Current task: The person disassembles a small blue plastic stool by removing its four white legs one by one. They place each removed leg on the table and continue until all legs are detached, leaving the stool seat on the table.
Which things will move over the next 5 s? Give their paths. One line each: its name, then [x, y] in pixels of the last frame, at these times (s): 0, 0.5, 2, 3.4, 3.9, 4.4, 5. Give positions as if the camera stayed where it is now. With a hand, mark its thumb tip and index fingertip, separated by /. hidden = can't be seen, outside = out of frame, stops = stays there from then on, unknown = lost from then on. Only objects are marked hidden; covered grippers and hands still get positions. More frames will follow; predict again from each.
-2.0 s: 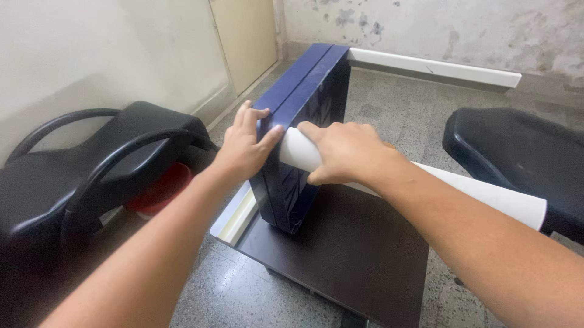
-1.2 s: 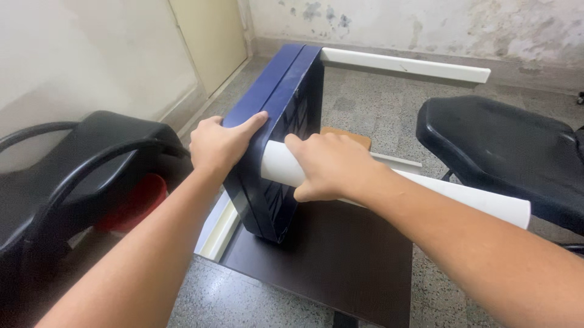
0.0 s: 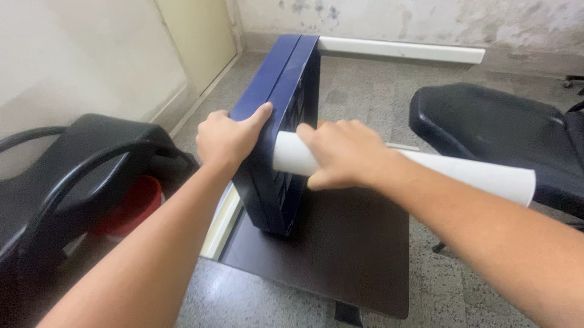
blue plastic stool seat: [276, 123] [276, 126] [272, 133] [277, 131] stops
white stool leg: [403, 169] [403, 177] [397, 178] [400, 185] [400, 185] [401, 184] [405, 174]
left hand: [269, 109]/[235, 125] [288, 116]/[244, 112] [290, 114]/[259, 115] [295, 113]/[264, 116] [302, 112]/[270, 110] [299, 113]/[268, 115] [299, 111]/[267, 116]
right hand: [317, 182]/[315, 146] [317, 185]/[314, 151] [319, 180]/[317, 152] [325, 178]/[325, 151] [330, 181]/[329, 151] [330, 178]/[324, 146] [335, 173]/[329, 145]

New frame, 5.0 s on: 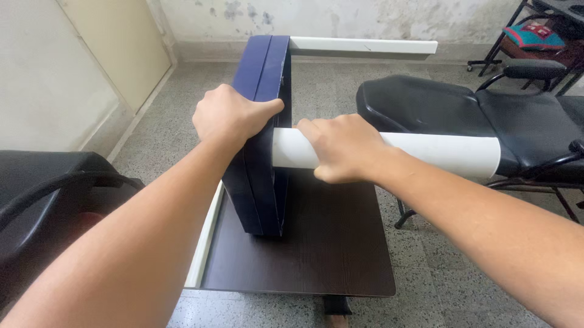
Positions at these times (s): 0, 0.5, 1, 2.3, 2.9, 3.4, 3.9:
blue plastic stool seat: [258, 135] [263, 133] [262, 133] [268, 130] [272, 129] stops
white stool leg: [387, 152] [389, 169] [395, 165] [388, 171] [395, 181] stops
left hand: [276, 108]/[242, 118] [281, 112]/[242, 119] [281, 108]/[244, 116] [277, 109]/[249, 111] [279, 111]/[252, 110] stops
right hand: [322, 163]/[311, 137] [318, 173]/[312, 148] [324, 168]/[317, 142] [310, 177]/[310, 149] [318, 187]/[309, 134] [341, 184]/[339, 159] [340, 183]/[340, 160]

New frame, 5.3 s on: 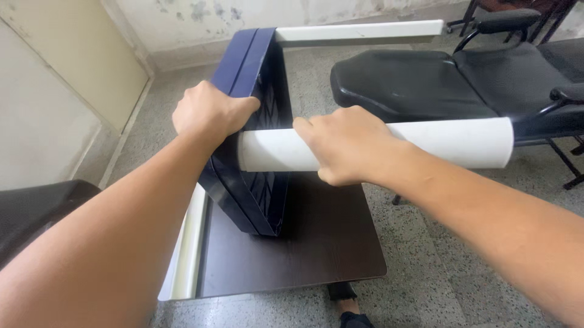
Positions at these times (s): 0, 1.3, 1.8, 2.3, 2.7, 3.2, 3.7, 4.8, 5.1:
blue plastic stool seat: [248, 128] [249, 135] [247, 147] [245, 152] [244, 138] stops
white stool leg: [376, 148] [355, 211] [353, 225] [335, 196] [263, 199] [121, 254] [176, 250] [210, 221] [213, 220]
left hand: [249, 106]/[221, 111] [255, 109]/[225, 112] [263, 113]/[219, 111] [234, 120]/[220, 107] [205, 147]/[202, 158] [84, 163]/[106, 173] [160, 224]/[189, 223] [222, 228]/[201, 213] [225, 225]/[204, 215]
right hand: [326, 165]/[310, 134] [332, 218]/[342, 186] [322, 219]/[335, 189] [313, 191]/[334, 158] [251, 200]/[278, 150] [176, 308]/[185, 200] [181, 282]/[180, 228] [301, 236]/[308, 238] [301, 226]/[299, 219]

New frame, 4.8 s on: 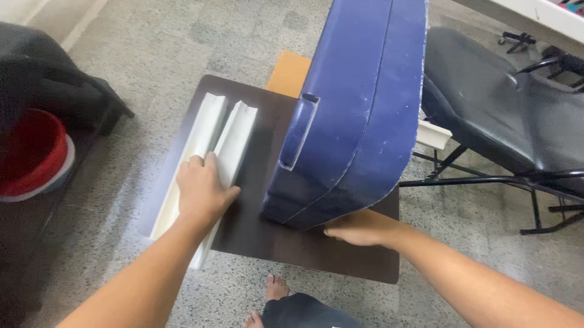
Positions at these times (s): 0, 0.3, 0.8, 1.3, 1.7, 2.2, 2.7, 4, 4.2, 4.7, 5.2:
blue plastic stool seat: [356, 118] [356, 118] [356, 118] [356, 118] [356, 118] [400, 100] [403, 93] [353, 17] [352, 28] [345, 67] [341, 77]
white stool leg: [224, 178] [224, 176] [225, 166] [238, 186] [260, 207] [324, 265] stops
white stool leg with yellow stain: [538, 16] [538, 16] [538, 16] [538, 16] [538, 16] [538, 16] [538, 16] outside outside outside outside
left hand: [236, 191]/[213, 164] [236, 185]/[214, 166] [240, 182]/[219, 163] [253, 163]/[236, 144] [299, 117]/[288, 108] [421, 179]/[375, 87] [379, 165]/[332, 58] [368, 160]/[327, 82] [357, 183]/[295, 121] [350, 201]/[293, 158] [299, 67]/[314, 82]
right hand: [329, 232]/[331, 233] [333, 221]/[326, 208] [354, 203]/[341, 194] [367, 198]/[364, 192] [412, 157]/[406, 143] [485, 53]/outside [480, 48]/outside [531, 20]/outside [555, 7]/outside [551, 48]/outside [538, 93]/[575, 59]

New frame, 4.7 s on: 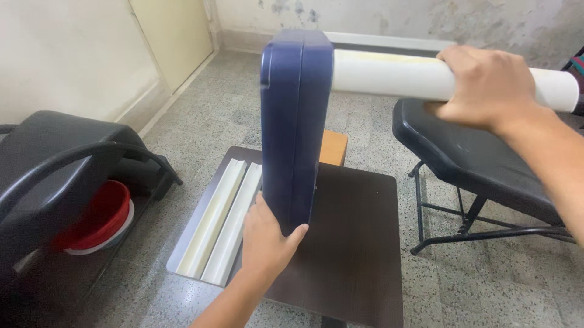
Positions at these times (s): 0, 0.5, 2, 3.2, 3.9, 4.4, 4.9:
blue plastic stool seat: [295, 128] [295, 134] [293, 131] [302, 138] [308, 136] [306, 141] [311, 137]
white stool leg with yellow stain: [454, 80] [451, 122] [436, 201] [418, 232] [427, 237] [430, 221] [427, 234]
left hand: [305, 226]/[256, 190] [244, 128]/[267, 138] [306, 129]/[273, 86] [309, 134]/[282, 87] [318, 133]/[288, 91] [322, 132]/[290, 95] [319, 132]/[289, 88]
right hand: [428, 100]/[444, 66] [427, 131]/[439, 106] [357, 202]/[373, 168] [349, 222]/[360, 187] [353, 225]/[367, 188] [367, 221]/[374, 185] [357, 223]/[352, 195]

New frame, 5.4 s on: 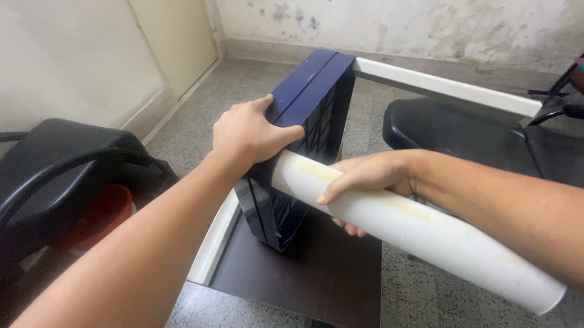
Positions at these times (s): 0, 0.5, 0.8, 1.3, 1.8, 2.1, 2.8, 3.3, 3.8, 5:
blue plastic stool seat: [297, 137] [307, 138] [307, 137] [305, 138] [303, 140] [302, 142] [310, 141] [311, 143] [302, 149] [310, 144]
white stool leg with yellow stain: [415, 228] [409, 229] [398, 234] [398, 231] [389, 208] [396, 206] [398, 227] [399, 240] [398, 242] [408, 243]
left hand: [295, 137]/[267, 98] [298, 134]/[272, 95] [300, 132]/[269, 98] [301, 129]/[271, 99] [301, 126]/[269, 100] [304, 129]/[273, 101] [305, 131]/[278, 100] [306, 133]/[279, 98] [314, 131]/[273, 119] [322, 126]/[283, 114]
right hand: [321, 203]/[320, 203] [329, 211]/[326, 150] [347, 225]/[331, 173] [345, 225]/[333, 177] [351, 217]/[338, 170] [359, 217]/[333, 166] [356, 226]/[343, 178] [347, 235]/[334, 166] [361, 246]/[356, 200] [365, 241]/[367, 200]

